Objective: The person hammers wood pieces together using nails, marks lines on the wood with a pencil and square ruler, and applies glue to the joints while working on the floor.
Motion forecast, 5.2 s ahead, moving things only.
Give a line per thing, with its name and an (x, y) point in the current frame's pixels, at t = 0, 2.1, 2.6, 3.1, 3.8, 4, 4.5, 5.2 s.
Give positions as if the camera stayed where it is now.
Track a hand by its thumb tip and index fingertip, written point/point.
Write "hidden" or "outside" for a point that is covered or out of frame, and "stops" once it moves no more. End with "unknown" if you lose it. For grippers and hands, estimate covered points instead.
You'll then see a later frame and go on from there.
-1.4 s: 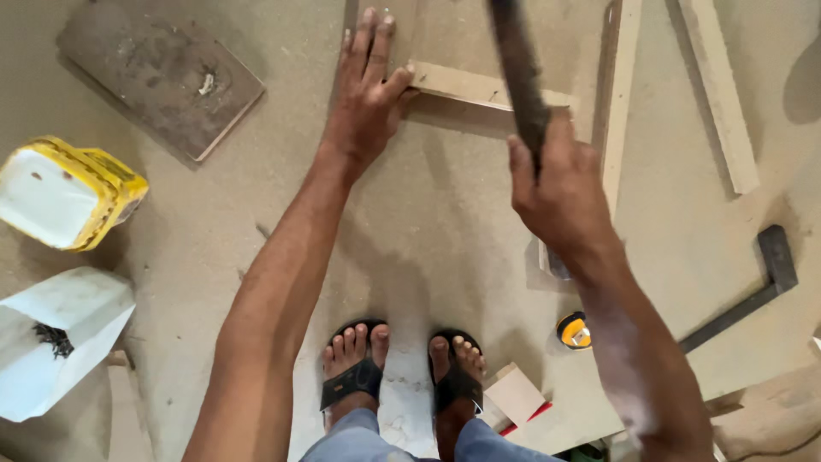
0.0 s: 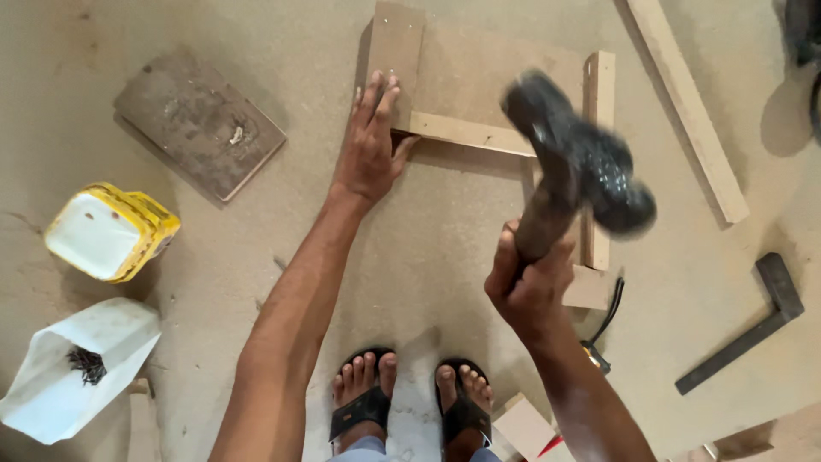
ball-peen hammer: (559, 186) (571, 218) (562, 211) (543, 204) (520, 184) (536, 166) (571, 186) (500, 181)
left hand: (415, 140)/(398, 87) (472, 166)/(452, 133) unknown
right hand: (502, 229)/(519, 214) (548, 239)/(556, 230) (540, 243)/(550, 239) (532, 240)/(546, 232) (510, 228)/(526, 224) (520, 228)/(537, 223) (528, 231)/(544, 226) (501, 225)/(522, 213)

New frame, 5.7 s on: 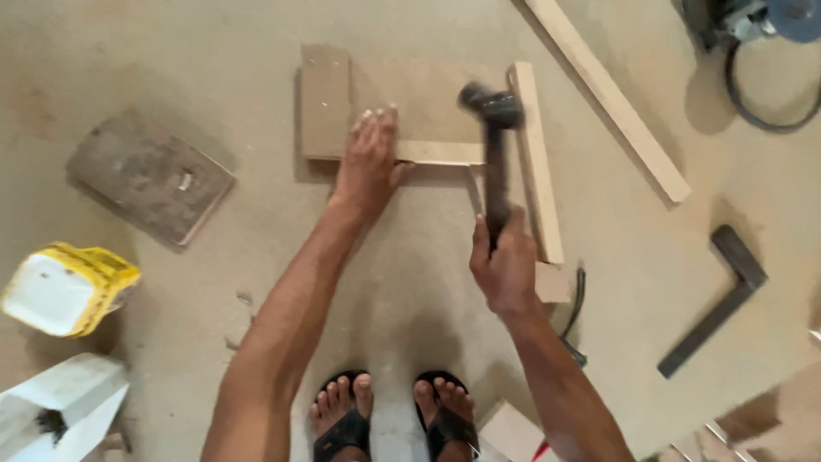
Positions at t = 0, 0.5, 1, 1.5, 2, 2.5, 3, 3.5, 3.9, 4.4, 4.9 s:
ball-peen hammer: (496, 173) (524, 180) (452, 193) (454, 196) (515, 203) (532, 209) (527, 204) (519, 199) (554, 208) (572, 211) (547, 213)
left hand: (410, 167)/(391, 106) (410, 163)/(390, 104) (381, 160)/(338, 94) (370, 162)/(313, 108) (383, 164)/(373, 127) (453, 163)/(450, 124) (450, 156)/(448, 127) (450, 160)/(448, 135) (451, 169)/(450, 134) (445, 171)/(449, 140) (430, 171)/(445, 144)
right hand: (479, 227)/(491, 221) (486, 242)/(496, 238) (451, 232)/(472, 216) (450, 234)/(465, 224) (496, 240)/(508, 226) (517, 244)/(527, 234) (517, 239)/(529, 224) (514, 233)/(528, 215) (536, 233)/(549, 227) (556, 233)/(559, 232) (541, 237)/(547, 242)

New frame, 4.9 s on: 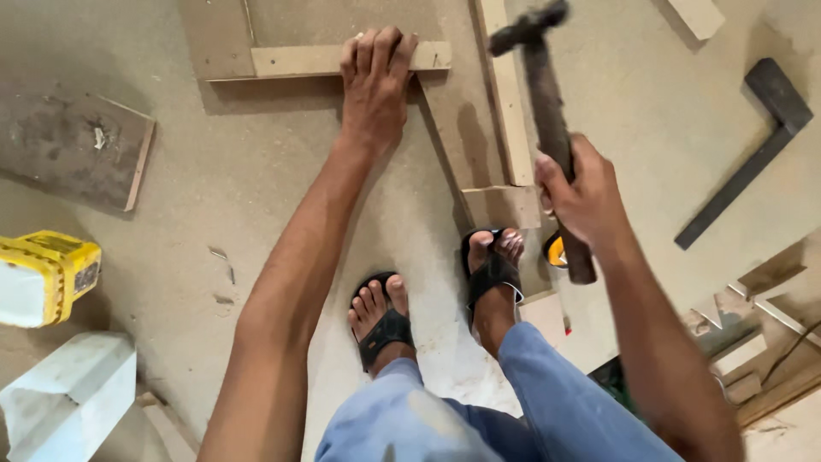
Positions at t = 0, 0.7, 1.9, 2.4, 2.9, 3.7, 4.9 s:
ball-peen hammer: (549, 122) (545, 95) (612, 106) (500, 105) (584, 72) (565, 155) (595, 107)
left hand: (397, 73)/(411, 33) (403, 77)/(416, 37) (401, 71)/(410, 34) (408, 78)/(401, 25) (420, 82)/(391, 10) (411, 89)/(382, 7) (340, 85)/(320, 13)
right hand: (540, 155)/(548, 159) (539, 116)/(551, 121) (544, 155)/(550, 151) (525, 141)/(543, 121) (587, 114)/(612, 81) (561, 170)/(573, 138) (591, 140)/(624, 103)

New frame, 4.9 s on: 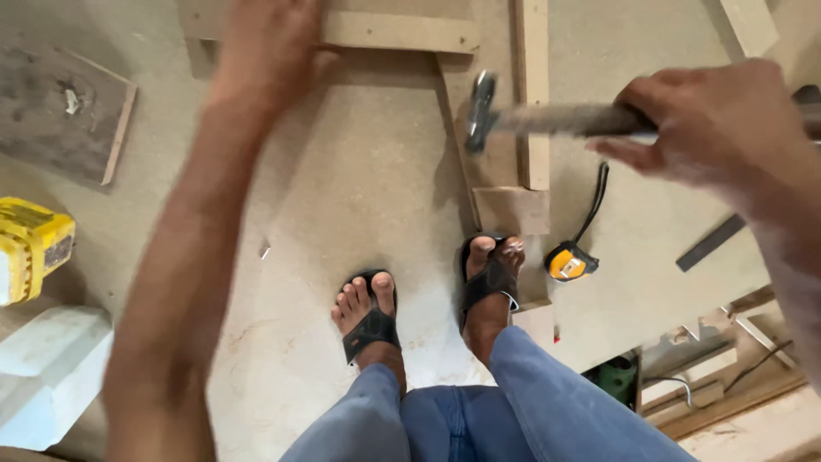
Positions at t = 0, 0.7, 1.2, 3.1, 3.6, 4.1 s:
ball-peen hammer: (603, 121) (606, 140) (534, 139) (590, 91) (584, 131) (611, 151)
left hand: (336, 64)/outside (428, 86)/outside (430, 65)/outside (410, 47)/outside unknown
right hand: (595, 155)/(634, 119) (615, 167)/(635, 147) (541, 173)/(567, 148) (578, 136)/(592, 140) (590, 163)/(626, 144) (605, 177)/(625, 136)

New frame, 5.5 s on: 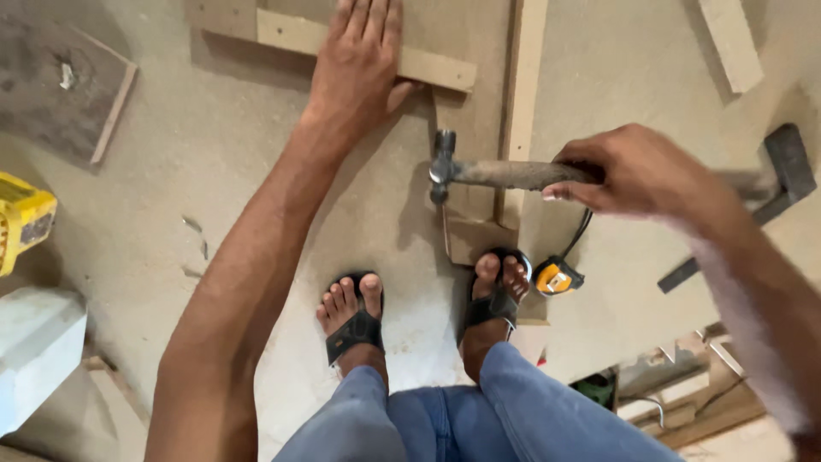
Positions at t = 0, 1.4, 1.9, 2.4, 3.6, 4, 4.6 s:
ball-peen hammer: (545, 176) (529, 80) (451, 88) (465, 67) (558, 14) outside outside
left hand: (409, 86)/outside (357, 69)/outside unknown
right hand: (554, 200)/(561, 168) (515, 142)/(532, 134) (443, 131)/(461, 113) (437, 124)/(458, 112) (528, 62)/(551, 53) (637, 53)/(712, 12) (520, 103)/(548, 82)

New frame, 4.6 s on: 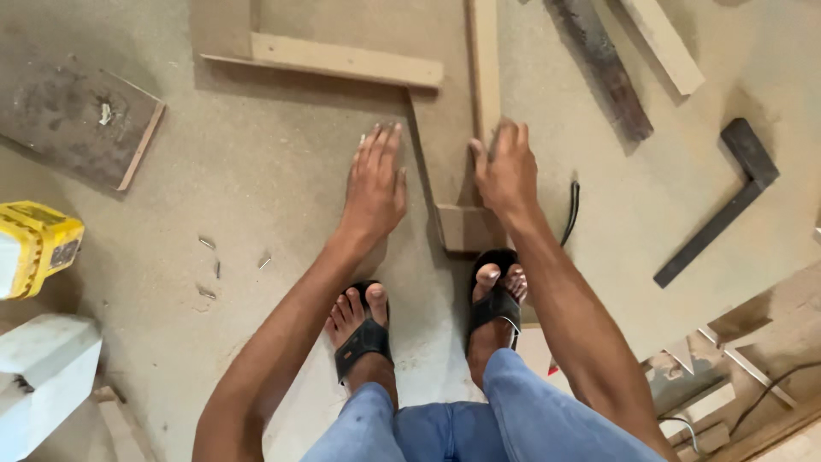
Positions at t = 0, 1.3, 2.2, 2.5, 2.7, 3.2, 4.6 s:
dark brown rectangular board: (77, 115) (77, 115) (77, 115) (77, 115) (77, 115) (77, 115) outside
small bunch of loose nails: (212, 267) hidden (139, 285) (119, 293) (131, 283) outside hidden
left hand: (400, 172)/(395, 128) (166, 246)/(178, 239) (185, 288)/(169, 284) (186, 295)/(162, 282) (145, 334)/(121, 325) outside (49, 321)/(63, 290)
right hand: (478, 142)/(500, 123) (261, 240)/(245, 224) (178, 259)/(177, 251) (162, 269)/(137, 264) (173, 264)/(149, 262) (67, 322)/(29, 334) outside

